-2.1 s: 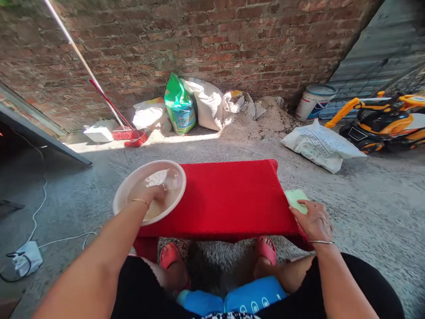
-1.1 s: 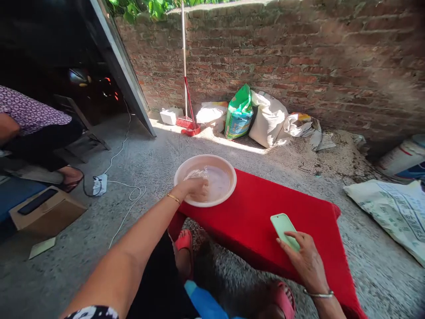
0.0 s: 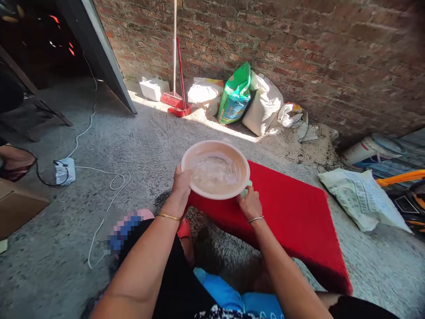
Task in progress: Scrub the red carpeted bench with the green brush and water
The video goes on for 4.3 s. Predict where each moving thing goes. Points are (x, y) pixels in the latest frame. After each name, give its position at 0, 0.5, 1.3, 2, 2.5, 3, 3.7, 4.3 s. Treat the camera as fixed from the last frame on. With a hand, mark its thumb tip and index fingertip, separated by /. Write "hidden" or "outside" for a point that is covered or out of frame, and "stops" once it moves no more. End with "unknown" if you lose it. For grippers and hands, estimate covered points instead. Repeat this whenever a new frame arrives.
light green scrub brush: (246, 190) (240, 198) (284, 221) (343, 254) (367, 260) (223, 223) (351, 264) (267, 193)
left hand: (193, 173)/(188, 164) (201, 167)/(200, 157) (232, 199)/(232, 190) (231, 197)/(231, 189) (232, 198)/(232, 189) (240, 198)/(233, 194) (234, 198)/(233, 192) (231, 200)/(233, 194)
right hand: (237, 192)/(244, 190) (237, 204)/(244, 198) (282, 231)/(287, 223) (334, 257)/(340, 253) (349, 256)/(358, 255) (225, 241)/(226, 229) (338, 267)/(345, 263) (259, 199)/(261, 195)

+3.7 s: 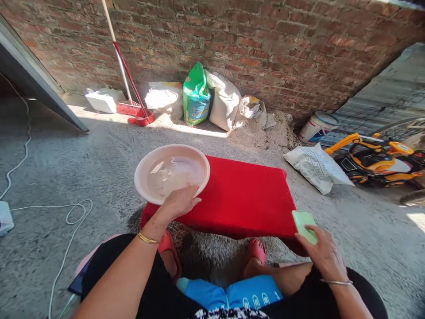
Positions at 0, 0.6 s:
light green scrub brush: (305, 227) (231, 185)
right hand: (296, 233)/(302, 228) (225, 193)/(227, 188)

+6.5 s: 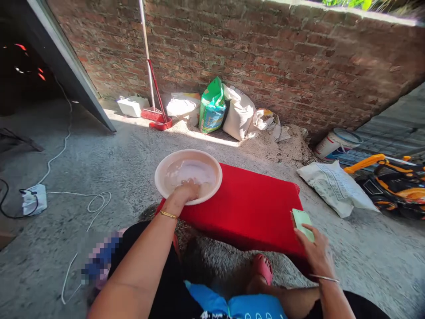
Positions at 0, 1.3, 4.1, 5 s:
light green scrub brush: (303, 225) (238, 205) (233, 209) (315, 241)
right hand: (289, 228)/(293, 225) (230, 205)/(238, 210) (229, 217)/(234, 207) (304, 245)/(310, 239)

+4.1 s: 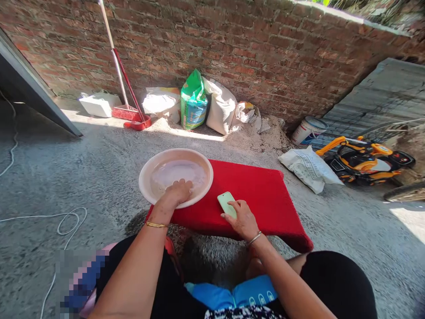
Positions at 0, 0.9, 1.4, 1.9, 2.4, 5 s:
light green scrub brush: (228, 205) (303, 222) (231, 221) (292, 223) (213, 183) (284, 189)
right hand: (225, 214)/(228, 203) (294, 227)/(299, 221) (231, 234)/(229, 220) (286, 225)/(289, 222) (211, 192)/(213, 183) (276, 193)/(280, 190)

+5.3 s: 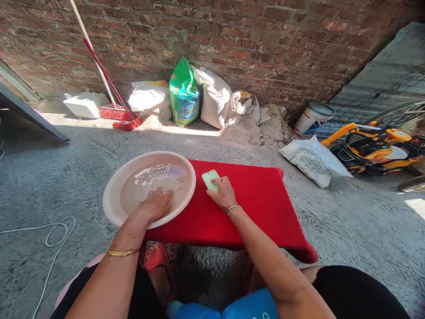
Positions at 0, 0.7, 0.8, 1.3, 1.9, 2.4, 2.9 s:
light green scrub brush: (212, 181) (263, 181) (254, 179) (195, 163) (273, 172) (207, 180) (210, 189)
right hand: (208, 191)/(210, 181) (257, 186)/(261, 181) (249, 184)/(253, 179) (195, 169)/(197, 163) (266, 178)/(270, 174) (205, 190)/(208, 181) (204, 200)/(208, 190)

